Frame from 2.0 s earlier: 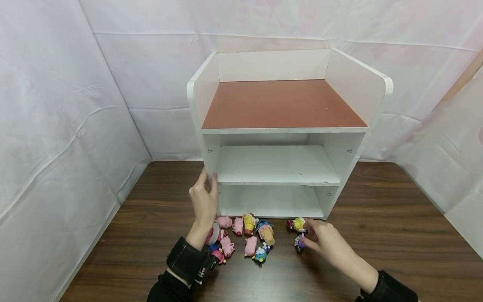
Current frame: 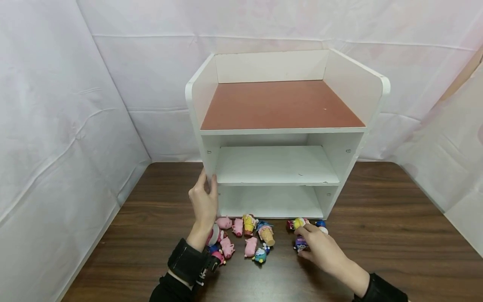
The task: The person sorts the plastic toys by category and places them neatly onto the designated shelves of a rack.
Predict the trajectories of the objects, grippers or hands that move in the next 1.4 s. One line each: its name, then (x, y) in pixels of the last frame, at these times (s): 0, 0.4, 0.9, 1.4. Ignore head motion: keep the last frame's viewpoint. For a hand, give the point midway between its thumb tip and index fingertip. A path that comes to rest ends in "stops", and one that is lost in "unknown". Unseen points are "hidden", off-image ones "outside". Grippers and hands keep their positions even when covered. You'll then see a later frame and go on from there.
Doraemon figure with purple hat: (300, 244) (301, 244) (305, 239) (313, 222)
right hand: (297, 247) (298, 248) (302, 241) (310, 223)

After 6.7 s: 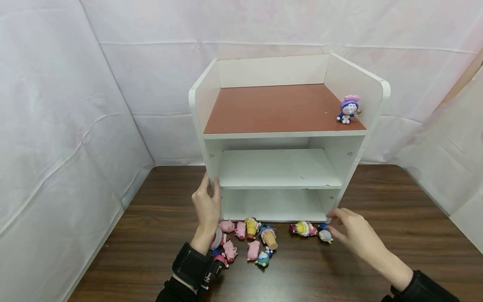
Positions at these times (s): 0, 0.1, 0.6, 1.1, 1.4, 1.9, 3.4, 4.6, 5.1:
Doraemon figure with white horned hat: (325, 233) (325, 233) (324, 234) (324, 235) (323, 234) (326, 235) (328, 238) (329, 238) (333, 225)
right hand: (328, 226) (327, 227) (324, 236) (322, 241) (321, 239) (322, 239) (327, 230) (328, 236) (331, 226)

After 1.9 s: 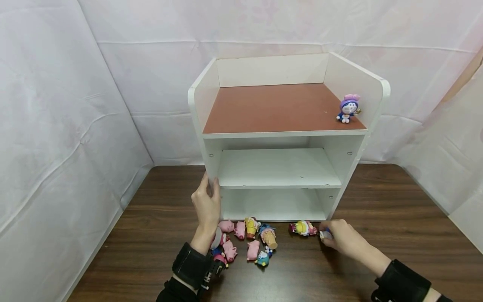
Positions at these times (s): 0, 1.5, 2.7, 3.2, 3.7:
Doraemon figure with white horned hat: (325, 235) (328, 237) (328, 237) (333, 225) (336, 195)
right hand: (322, 239) (327, 230) (328, 236) (330, 226) (332, 199)

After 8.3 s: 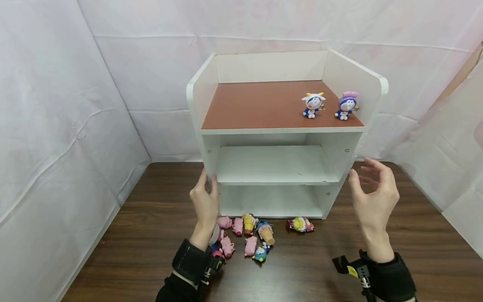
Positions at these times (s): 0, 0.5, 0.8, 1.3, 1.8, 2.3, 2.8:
left hand: (210, 170) (210, 170) (210, 170) (210, 170) (210, 174) (216, 185) (248, 214)
right hand: (362, 166) (343, 172) (340, 171) stops

